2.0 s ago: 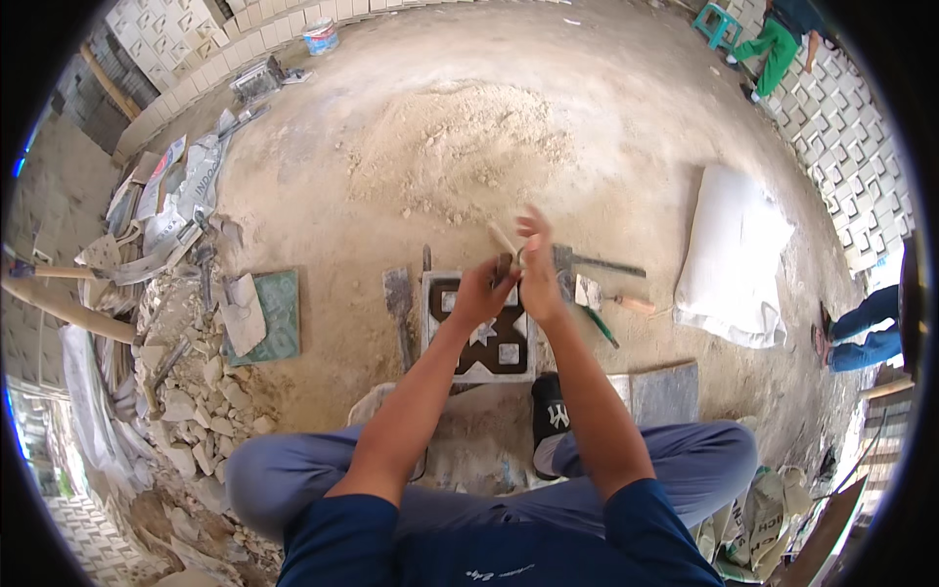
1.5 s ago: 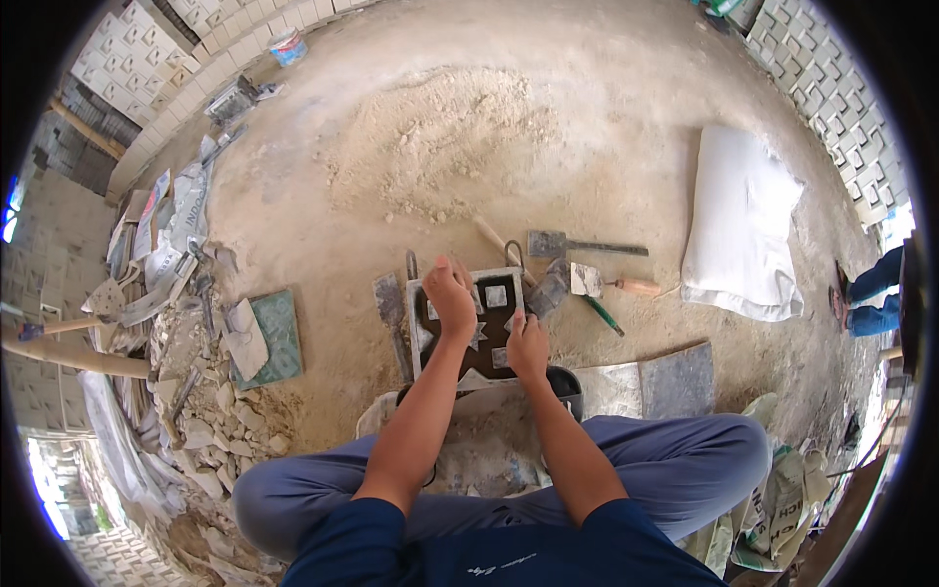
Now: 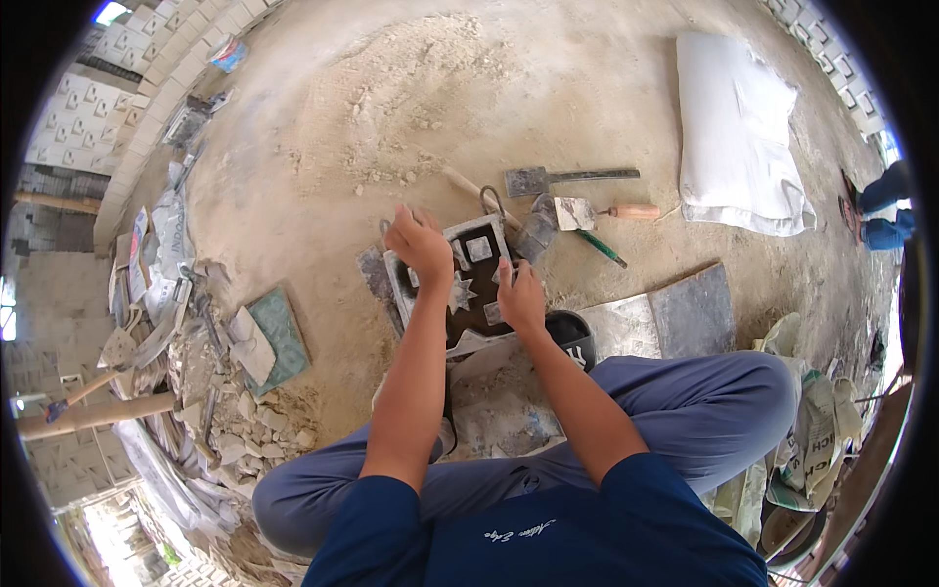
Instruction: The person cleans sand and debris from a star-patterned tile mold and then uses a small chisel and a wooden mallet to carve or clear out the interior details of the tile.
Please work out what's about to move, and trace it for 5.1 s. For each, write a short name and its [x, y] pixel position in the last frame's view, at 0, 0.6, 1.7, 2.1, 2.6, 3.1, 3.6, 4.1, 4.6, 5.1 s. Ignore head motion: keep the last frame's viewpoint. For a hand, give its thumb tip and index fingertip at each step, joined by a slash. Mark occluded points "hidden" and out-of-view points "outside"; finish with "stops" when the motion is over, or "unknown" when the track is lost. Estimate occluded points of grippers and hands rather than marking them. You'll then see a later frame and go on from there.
flat-headed metal tamping chisel: hidden [430, 259] [488, 240] [497, 244] [509, 247] [509, 245] [504, 245] [505, 247] [499, 245] [493, 243]
left hand: [394, 205]/[409, 235] [356, 225]/[390, 264] [433, 198]/[453, 243] [457, 196]/[454, 195] [444, 185]/[466, 219] [475, 190]/[468, 219] [442, 178]/[461, 216] [476, 196]/[481, 237] [456, 181]/[469, 226] [421, 175]/[458, 221]
right hand: [503, 261]/[518, 262] [491, 273]/[511, 239] [502, 268]/[527, 242] [510, 269]/[531, 246] [519, 264]/[538, 244] [518, 268]/[533, 249] [515, 264]/[531, 246] [508, 272]/[508, 267] [515, 264]/[508, 280] [516, 266]/[511, 280]

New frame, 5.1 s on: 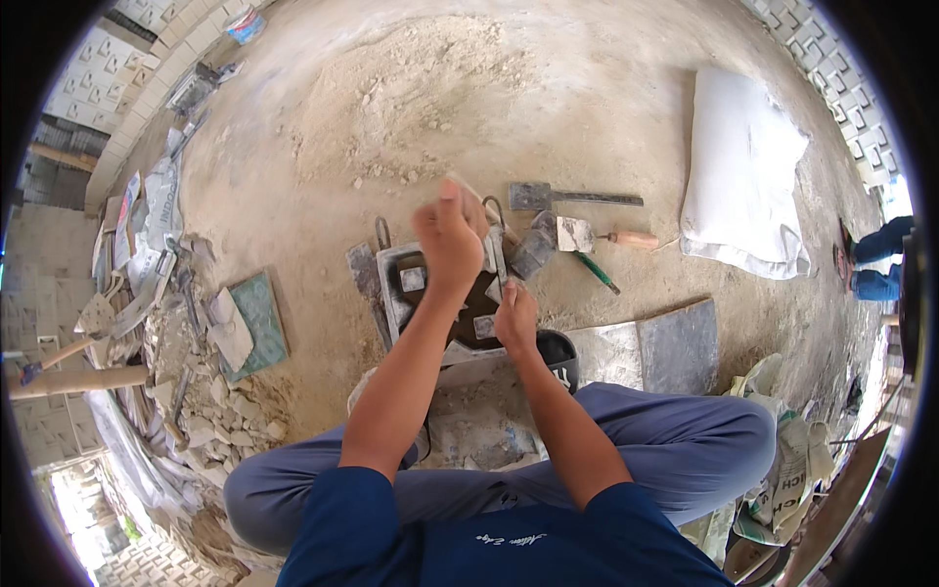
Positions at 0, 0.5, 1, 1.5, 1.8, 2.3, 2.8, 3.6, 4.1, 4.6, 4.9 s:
flat-headed metal tamping chisel: [497, 257] [330, 247] [361, 261] [367, 251] [375, 257] [372, 263] stops
wooden-handled trowel: [602, 236] [602, 236] [597, 232] [522, 152] [446, 192] [431, 109] [455, 106] [455, 106] [422, 110] [450, 126] [454, 133]
left hand: [431, 175]/[462, 228] [221, 269]/[283, 280] [297, 286]/[315, 292] [317, 243]/[335, 259] [347, 253]/[363, 256] [357, 254]/[365, 263] stops
right hand: [511, 277]/[504, 291] [593, 255]/[600, 236] [632, 253]/[630, 240] [534, 182]/[538, 162] [468, 199]/[460, 186] [446, 117]/[440, 112] [475, 117]/[469, 108] [477, 120]/[461, 104] [442, 129]/[429, 115] [467, 140]/[453, 132] [476, 134]/[463, 125]

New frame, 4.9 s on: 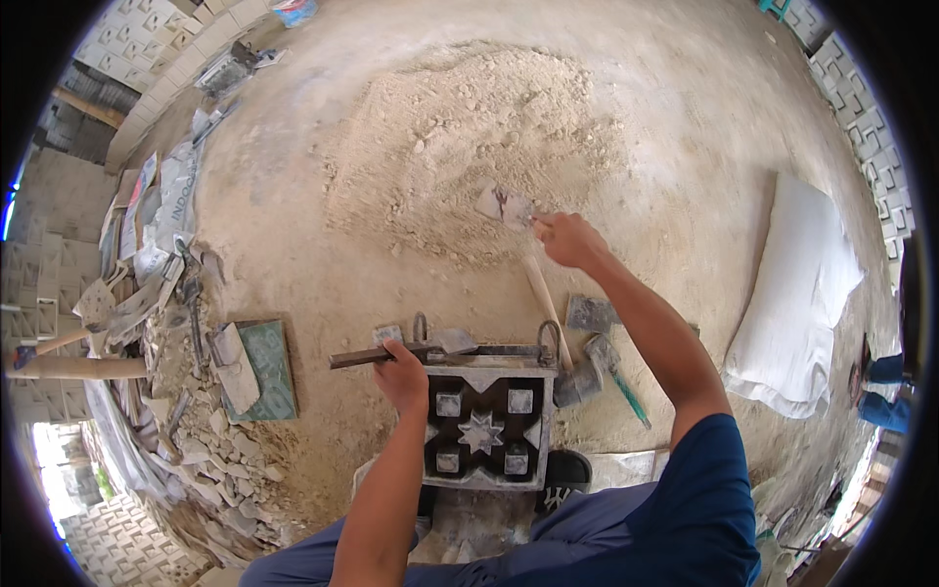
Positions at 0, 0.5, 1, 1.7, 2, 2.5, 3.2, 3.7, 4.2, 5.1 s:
flat-headed metal tamping chisel: [402, 349] [403, 349] [404, 347] [403, 348] [402, 350] [405, 348] [406, 345] [407, 337] [406, 329] [405, 328]
wooden-handled trowel: [524, 216] [535, 191] [564, 178] [511, 198] [554, 176] [563, 213] [521, 199] [572, 250] [607, 387] [597, 399]
left hand: [391, 338]/[391, 347] [391, 336]/[389, 346] [392, 335]/[393, 346] [390, 336]/[392, 348] [392, 334]/[393, 347] [390, 335]/[392, 344] [391, 334]/[396, 347] [398, 322]/[395, 334] [402, 323]/[397, 327] [397, 321]/[393, 327]
right hand: [550, 229]/[537, 209] [548, 200]/[549, 200] [572, 202]/[568, 194] [540, 223]/[529, 210] [577, 195]/[573, 181] [591, 210]/[583, 205] [540, 211]/[542, 206] [614, 280]/[608, 256] [646, 430]/[649, 395] [626, 440]/[622, 412]

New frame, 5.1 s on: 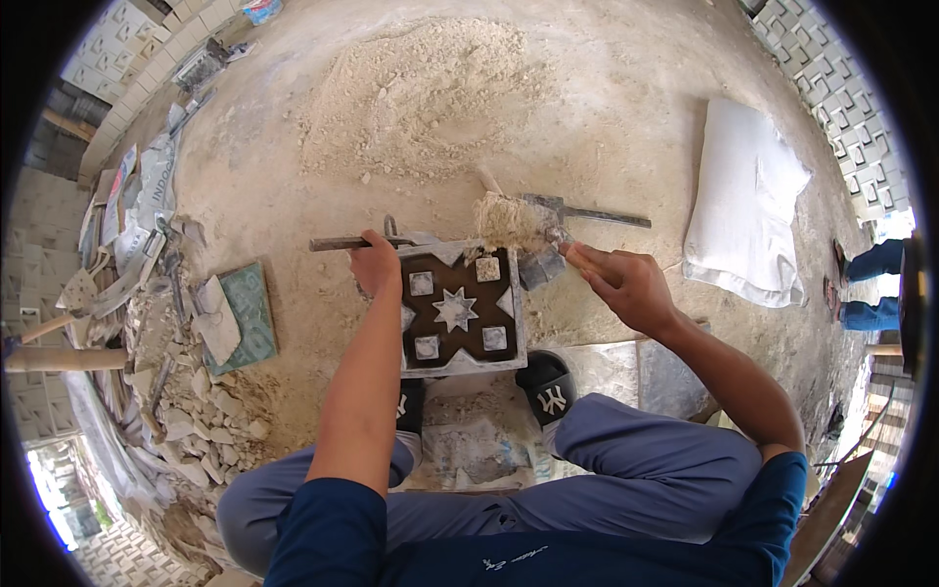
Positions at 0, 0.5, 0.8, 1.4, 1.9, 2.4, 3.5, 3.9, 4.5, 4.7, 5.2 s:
wooden-handled trowel: [552, 236] [563, 245] [567, 252] [559, 240] [558, 233] [526, 155] [482, 116] [555, 186] [536, 253] [536, 251] [553, 237]
right hand: [590, 273]/[578, 247] [606, 288]/[595, 256] [609, 296]/[598, 264] [598, 281]/[584, 254] [599, 278]/[582, 247] [545, 179]/[541, 158] [501, 128]/[503, 125] [599, 228]/[598, 202] [597, 306]/[585, 273] [590, 306]/[574, 272] [600, 282]/[593, 250]

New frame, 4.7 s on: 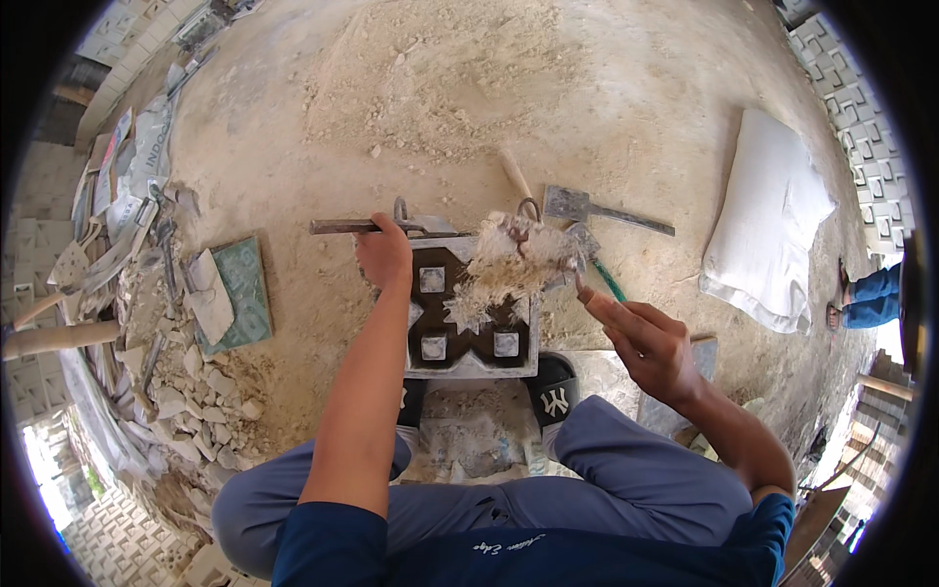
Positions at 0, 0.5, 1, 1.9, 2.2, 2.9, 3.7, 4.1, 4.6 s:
flat-headed metal tamping chisel: [379, 225] [378, 228] [376, 230] [474, 192] [504, 223] [508, 241] [503, 256] stops
wooden-handled trowel: [565, 266] [583, 248] [612, 181] stops
left hand: [375, 211]/[367, 233] [374, 212]/[367, 231] [363, 210]/[375, 218] [491, 198]/[473, 196] [489, 224]/[467, 218] [496, 279]/[420, 235] [511, 279]/[441, 232] [509, 281]/[444, 236] unknown
right hand: [613, 330]/[604, 296] [626, 303]/[624, 270] [618, 215]/[623, 201] [488, 209]/[465, 162] [538, 193]/[526, 188] [546, 170]/[554, 223] [545, 243]/[548, 268] [527, 248]/[525, 268] [537, 246]/[538, 267]

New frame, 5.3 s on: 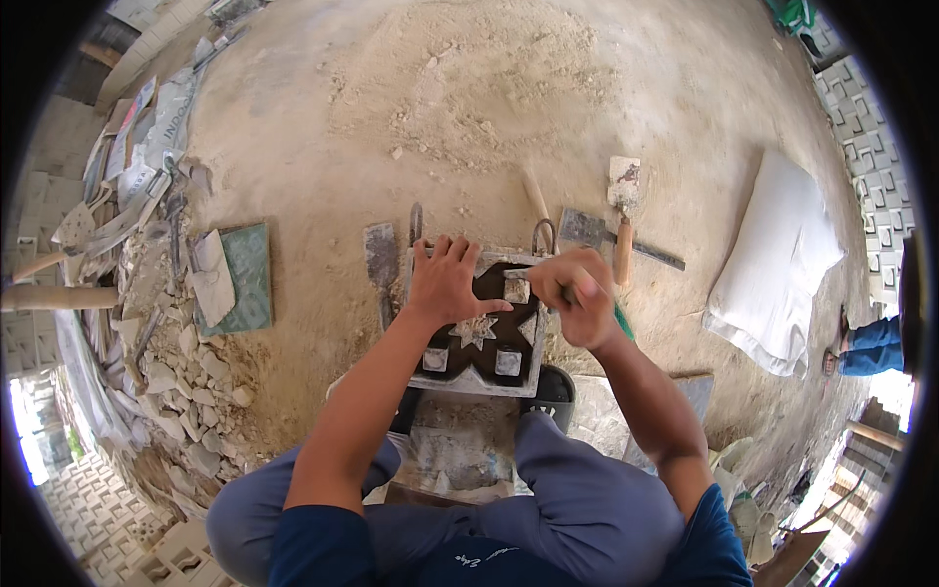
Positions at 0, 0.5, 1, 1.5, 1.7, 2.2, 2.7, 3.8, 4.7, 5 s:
flat-headed metal tamping chisel: [525, 274] [539, 274] [537, 275] [550, 278] [543, 274] [534, 290] [538, 284] [609, 281] [567, 308] [572, 291]
left hand: [512, 307]/[477, 241] [519, 311]/[487, 252] [519, 303]/[482, 256] stops
right hand: [579, 270]/[570, 300] [533, 278]/[553, 295] [522, 278]/[543, 298] [516, 268]/[541, 286] [512, 268]/[534, 286] [497, 288]/[528, 301] [500, 287]/[531, 297] [713, 299]/[634, 284] [573, 324]/[556, 309] [560, 300]/[556, 296]

